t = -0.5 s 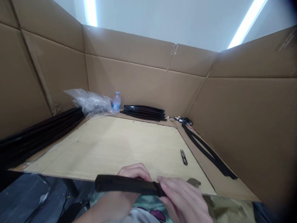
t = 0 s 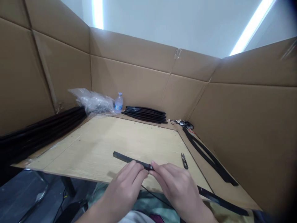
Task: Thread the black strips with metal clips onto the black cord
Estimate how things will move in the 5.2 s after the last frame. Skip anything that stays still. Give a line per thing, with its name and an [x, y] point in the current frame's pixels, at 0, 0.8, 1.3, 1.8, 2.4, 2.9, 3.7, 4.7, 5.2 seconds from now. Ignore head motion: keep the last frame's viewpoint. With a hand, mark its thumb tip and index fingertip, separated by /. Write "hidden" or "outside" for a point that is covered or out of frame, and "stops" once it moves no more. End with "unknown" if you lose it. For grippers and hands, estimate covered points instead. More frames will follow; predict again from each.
long curved black strip: [169, 176] [160, 181] [156, 189] [168, 194] outside outside [175, 196] [160, 194] [162, 202]
thin black cord: [149, 192] [137, 189] [135, 180] [133, 174] [144, 188] [158, 208] [153, 188] [145, 169] [143, 178]
left hand: [143, 176]/[150, 177] [137, 170]/[140, 173] [138, 173]/[140, 181] [122, 167]/[119, 171] [155, 204]/[163, 211] outside [164, 193]/[162, 192] [156, 171]/[151, 166] [152, 180]/[150, 178]
right hand: [155, 173]/[152, 166] [144, 181]/[144, 179] [145, 191]/[141, 184] [164, 200]/[159, 193] [173, 222]/[164, 214] outside/[168, 220] [171, 200]/[171, 189] [160, 172]/[161, 164] [161, 178]/[160, 172]

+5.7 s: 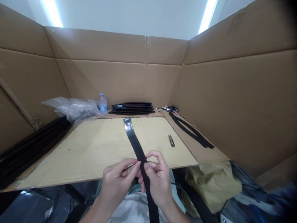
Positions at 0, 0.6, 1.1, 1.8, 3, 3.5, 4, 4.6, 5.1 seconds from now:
long curved black strip: [147, 180] [147, 178] [145, 179] [141, 166] [135, 134] [135, 136] [135, 135] [124, 140] [131, 138]
thin black cord: [130, 166] [130, 164] [128, 165] [129, 155] [134, 155] [135, 157] [135, 157] [137, 160] [132, 153]
left hand: [138, 166]/[139, 165] [140, 164]/[138, 162] [142, 163]/[138, 166] [129, 155]/[127, 163] [122, 120]/[121, 123] [122, 123]/[120, 125] [121, 123]/[119, 125] [121, 122]/[119, 127] [119, 121]/[117, 126]
right hand: [144, 161]/[147, 158] [146, 158]/[144, 158] [142, 161]/[142, 166] [137, 156]/[137, 161] [133, 129]/[127, 137] [133, 131]/[133, 138] [134, 130]/[133, 137] [127, 142]/[128, 143] [131, 132]/[130, 135]

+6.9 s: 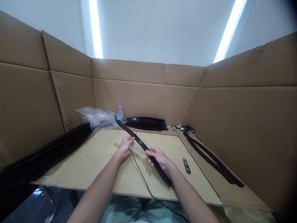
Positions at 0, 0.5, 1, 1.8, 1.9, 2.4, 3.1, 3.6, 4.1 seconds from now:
long curved black strip: [147, 150] [146, 147] [146, 153] [144, 151] [144, 150] [140, 155] [140, 155] [144, 147] [146, 146]
right hand: [146, 151]/[148, 153] [149, 148]/[149, 147] [145, 161]/[148, 156] [147, 149]/[147, 151] [147, 149]/[145, 151] [145, 156]/[141, 161] [144, 155]/[142, 161] [147, 150]/[144, 151] [147, 149]/[147, 148]

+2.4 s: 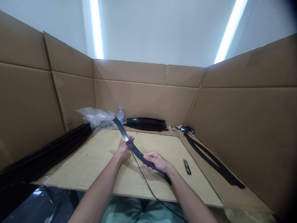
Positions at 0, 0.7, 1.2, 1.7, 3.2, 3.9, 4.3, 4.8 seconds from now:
long curved black strip: [140, 155] [140, 155] [144, 148] [146, 146] [150, 152] [150, 155] [149, 156] [148, 150]
left hand: [133, 137]/[131, 137] [134, 138]/[132, 138] [134, 139]/[131, 139] [137, 138]/[135, 137] [140, 138]/[140, 140] [139, 138]/[139, 141] [139, 137]/[139, 141] [134, 135]/[132, 139]
right hand: [145, 157]/[141, 162] [144, 156]/[142, 162] [147, 151]/[144, 151] [147, 149]/[147, 149] [142, 135]/[143, 140] [140, 138]/[143, 140] [139, 137]/[142, 140] [141, 139]/[140, 137]

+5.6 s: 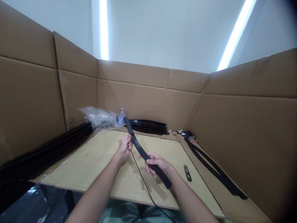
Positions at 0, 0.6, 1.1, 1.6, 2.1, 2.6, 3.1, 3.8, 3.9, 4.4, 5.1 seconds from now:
long curved black strip: [144, 154] [142, 152] [147, 158] [147, 159] [147, 160] [148, 159] [148, 157] [147, 159] [147, 159] stops
left hand: [132, 135]/[131, 139] [132, 136]/[133, 137] [140, 141]/[139, 145] [141, 144]/[141, 144] [139, 144]/[140, 145] [139, 144]/[141, 144] [140, 141]/[141, 143] [141, 146]/[142, 145] [141, 146]/[142, 145] [142, 146]/[142, 144] [141, 143]/[142, 145]
right hand: [147, 160]/[139, 157] [149, 158]/[142, 160] [140, 139]/[138, 148] [141, 140]/[139, 149] [142, 140]/[138, 150] [142, 140]/[139, 150] [142, 143]/[141, 149] [142, 143]/[141, 147] [142, 142]/[142, 147] [143, 142]/[143, 148] [142, 143]/[144, 148]

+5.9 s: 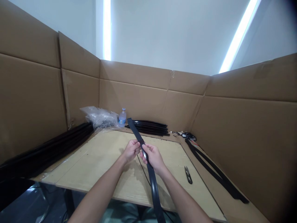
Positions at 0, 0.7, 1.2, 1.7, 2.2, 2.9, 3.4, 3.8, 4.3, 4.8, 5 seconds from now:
long curved black strip: [149, 164] [149, 162] [151, 161] [152, 161] [145, 165] [143, 162] [147, 154] [147, 152] [147, 149] stops
thin black cord: [147, 178] [146, 179] [145, 181] [146, 183] [141, 166] [148, 189] [147, 188] [145, 186] [144, 184] stops
left hand: [141, 143]/[143, 145] [141, 140]/[140, 145] [142, 140]/[138, 145] [144, 143]/[140, 147] [141, 142]/[137, 144] [136, 136]/[136, 139] [136, 139]/[135, 139] [138, 139]/[136, 138] [138, 140]/[136, 139] [136, 139]/[134, 139] [136, 140]/[133, 140]
right hand: [143, 144]/[141, 150] [145, 142]/[142, 148] [145, 143]/[143, 147] [142, 148]/[145, 146] [148, 146]/[146, 152] [152, 145]/[147, 149] [150, 156]/[146, 161] [146, 162]/[146, 159] [147, 159]/[145, 154] [151, 153]/[146, 154] [152, 152]/[146, 155]

